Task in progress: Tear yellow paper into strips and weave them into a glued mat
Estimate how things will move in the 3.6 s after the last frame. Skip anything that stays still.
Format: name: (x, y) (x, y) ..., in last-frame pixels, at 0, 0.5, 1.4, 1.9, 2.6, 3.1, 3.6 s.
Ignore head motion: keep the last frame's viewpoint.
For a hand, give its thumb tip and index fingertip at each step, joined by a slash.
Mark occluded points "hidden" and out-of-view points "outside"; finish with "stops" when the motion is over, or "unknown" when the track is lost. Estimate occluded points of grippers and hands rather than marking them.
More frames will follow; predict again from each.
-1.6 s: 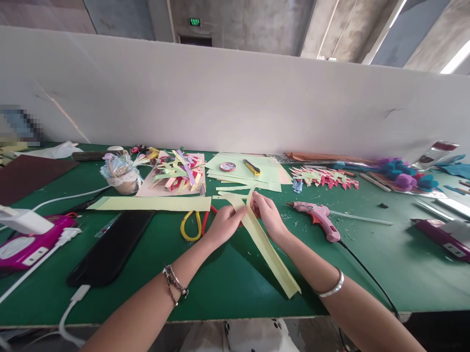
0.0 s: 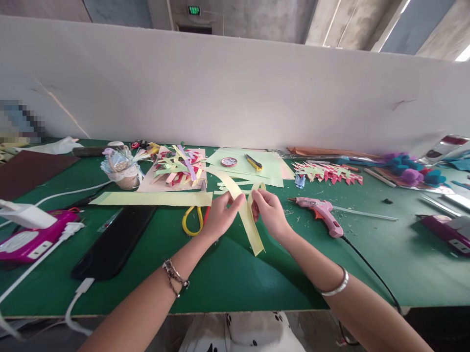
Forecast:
long yellow paper strip: (239, 198) (231, 195) (235, 194) (232, 189) (231, 189) (233, 187) (230, 186)
right hand: (253, 191)/(257, 207) (248, 194)/(254, 211) (251, 193)/(256, 209) (248, 194)/(254, 212) (246, 199)/(256, 211) (244, 198)/(255, 212) (251, 193)/(257, 211)

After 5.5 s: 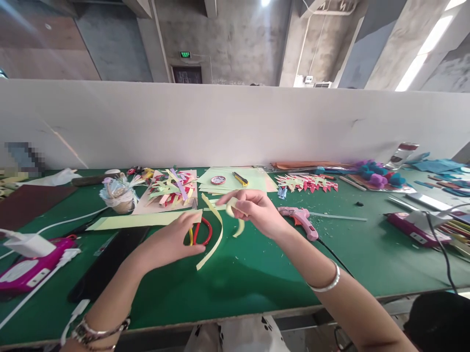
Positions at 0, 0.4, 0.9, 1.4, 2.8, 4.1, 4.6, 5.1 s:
narrow yellow paper strip: (231, 207) (211, 220) (230, 224) (223, 243) (217, 246) (218, 244) (218, 242) (223, 240)
left hand: (201, 251)/(201, 229) (233, 237)/(236, 237) (196, 235)/(193, 251) (222, 237)/(222, 251) (221, 239)/(226, 246) (218, 244)/(220, 246) (220, 243)/(223, 243) (204, 240)/(206, 238)
right hand: (234, 202)/(243, 217) (253, 191)/(232, 198) (273, 203)/(273, 205) (218, 246)/(218, 251) (224, 242)/(228, 249) (225, 247)/(229, 249) (225, 244)/(231, 245) (236, 244)/(239, 249)

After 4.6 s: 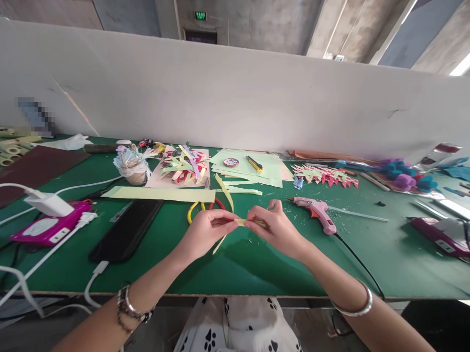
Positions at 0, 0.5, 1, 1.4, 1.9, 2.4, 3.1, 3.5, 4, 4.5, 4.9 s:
long yellow paper strip: (231, 203) (231, 203) (231, 203) (231, 203) (231, 203) (231, 203) (231, 203) (226, 211) (239, 270) (261, 266) (278, 248)
narrow yellow paper strip: (241, 222) (246, 220) (238, 210) (237, 209) (241, 234) (259, 235) (285, 255) (252, 231) stops
narrow yellow paper strip: hidden hidden hidden hidden hidden hidden (274, 252) (245, 192) (240, 197) stops
left hand: (241, 224)/(242, 223) (223, 218)/(223, 217) (211, 215)/(210, 213) (207, 215)/(206, 215) (246, 237)/(246, 230) (251, 244)/(249, 266) (227, 236)/(220, 229) (217, 227)/(215, 237) (221, 260)/(218, 272) (219, 265)/(224, 269) (222, 271)/(227, 275)
right hand: (245, 225)/(250, 226) (256, 227)/(257, 232) (268, 207)/(268, 212) (271, 205)/(267, 208) (263, 229)/(252, 235) (272, 224)/(270, 239) (293, 200)/(294, 213) (249, 202)/(248, 200) (239, 266)/(228, 250) (273, 260)/(271, 265) (257, 271)/(247, 271)

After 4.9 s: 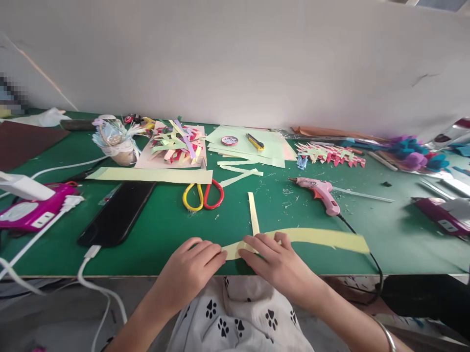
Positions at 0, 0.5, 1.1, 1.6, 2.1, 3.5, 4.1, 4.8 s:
long yellow paper strip: (283, 236) (244, 238) (239, 229) (238, 227) (249, 231) (257, 232) (258, 231) (259, 242)
left hand: (218, 255)/(224, 258) (215, 252)/(213, 262) (215, 246)/(208, 260) (206, 248)/(207, 256) (220, 273)/(226, 255) (250, 276)/(249, 249) (243, 276)/(240, 248) (243, 290)/(242, 254)
right hand: (255, 254)/(244, 253) (240, 248)/(241, 254) (237, 243)/(247, 251) (237, 243)/(247, 250) (240, 245)/(247, 250) (264, 239)/(272, 246) (263, 238)/(273, 244) (257, 241)/(267, 245)

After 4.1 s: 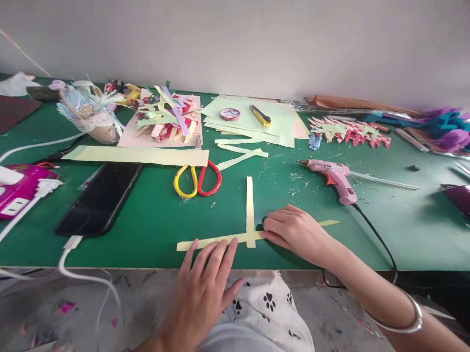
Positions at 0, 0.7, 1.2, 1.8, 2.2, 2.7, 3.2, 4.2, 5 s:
long yellow paper strip: (258, 236) (251, 237) (236, 233) (235, 233) (235, 232) (235, 232) (240, 229) (235, 228) (239, 230)
left hand: (239, 272)/(237, 241) (239, 287)/(238, 251) (269, 280)/(260, 238) (272, 272)/(264, 232) (275, 271)/(264, 232) (268, 227)/(262, 236) (239, 213)/(236, 206) (145, 182)/(132, 149) (298, 268)/(288, 230)
right hand: (263, 231)/(275, 237) (256, 234)/(267, 238) (285, 233)/(282, 234) (293, 225)/(303, 234) (294, 227)/(296, 233) (291, 225)/(300, 232) (289, 224)/(297, 229) (290, 224)/(297, 229) (303, 225)/(303, 228)

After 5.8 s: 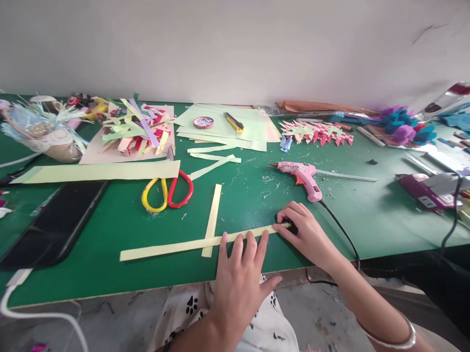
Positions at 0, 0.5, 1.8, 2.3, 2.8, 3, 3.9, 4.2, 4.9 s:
left hand: (279, 272)/(267, 232) (275, 270)/(264, 235) (206, 289)/(213, 246) (202, 290)/(211, 247) (172, 294)/(179, 248) (149, 297)/(155, 254) (141, 296)/(148, 258) (141, 295)/(149, 256) (119, 307)/(124, 266)
right hand: (275, 224)/(280, 227) (271, 259)/(263, 228) (215, 306)/(214, 243) (249, 292)/(240, 234) unknown

